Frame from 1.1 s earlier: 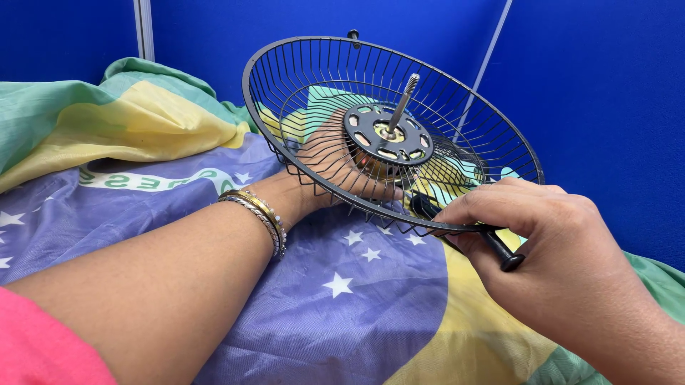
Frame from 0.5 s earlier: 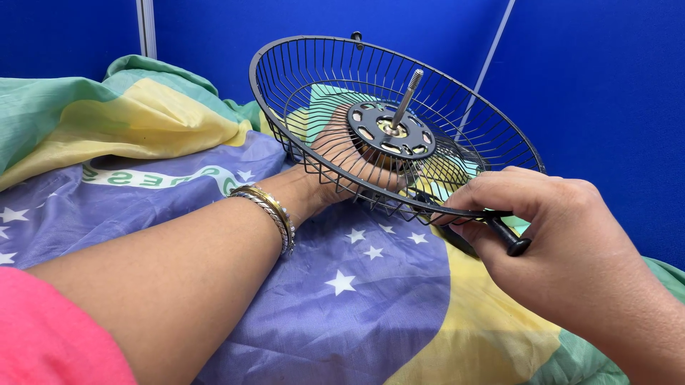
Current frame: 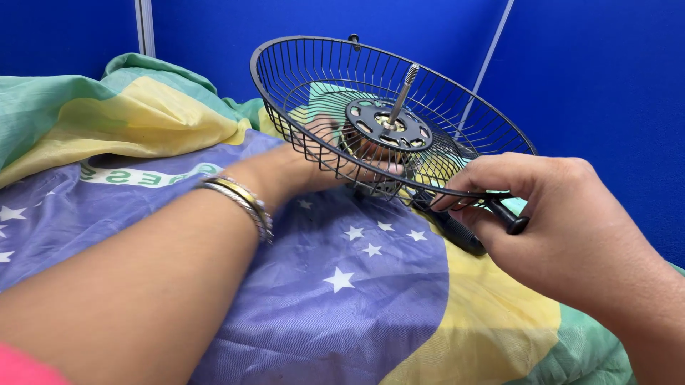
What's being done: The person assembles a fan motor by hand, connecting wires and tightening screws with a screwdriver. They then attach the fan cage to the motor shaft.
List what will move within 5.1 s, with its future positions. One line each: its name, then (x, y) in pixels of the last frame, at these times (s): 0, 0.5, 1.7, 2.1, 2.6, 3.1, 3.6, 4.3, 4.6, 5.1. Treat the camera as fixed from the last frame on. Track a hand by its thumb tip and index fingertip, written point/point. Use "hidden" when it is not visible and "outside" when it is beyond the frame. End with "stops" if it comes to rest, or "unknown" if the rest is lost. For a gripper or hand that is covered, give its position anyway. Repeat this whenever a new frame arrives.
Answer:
black wire fan cage: (391, 124) (413, 134) (417, 119) (416, 123) (422, 122) (400, 122) (382, 107) stops
left hand: (382, 178)/(350, 144) (383, 59)/(373, 28) (424, 93)/(418, 80) (420, 84)/(397, 90) (423, 137)/(401, 94) (394, 106)/(382, 89) (396, 87)/(377, 87) (408, 89)/(379, 84) (410, 89)/(382, 79) (393, 116)/(376, 93)
right hand: (471, 219)/(449, 197) (477, 211)/(458, 196) (470, 201)/(451, 176) (477, 193)/(470, 158) (486, 204)/(481, 187) (477, 212)/(480, 180) (471, 164)/(482, 129) (466, 168)/(474, 134) stops

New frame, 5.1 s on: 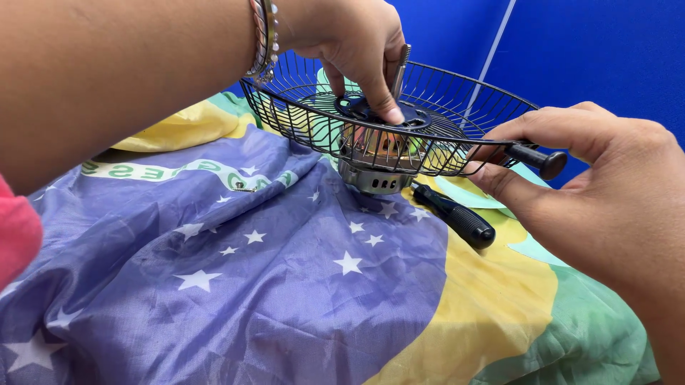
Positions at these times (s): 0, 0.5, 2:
left hand: (400, 120)/(384, 98) (409, 100)/(385, 90) (377, 91)/(338, 68)

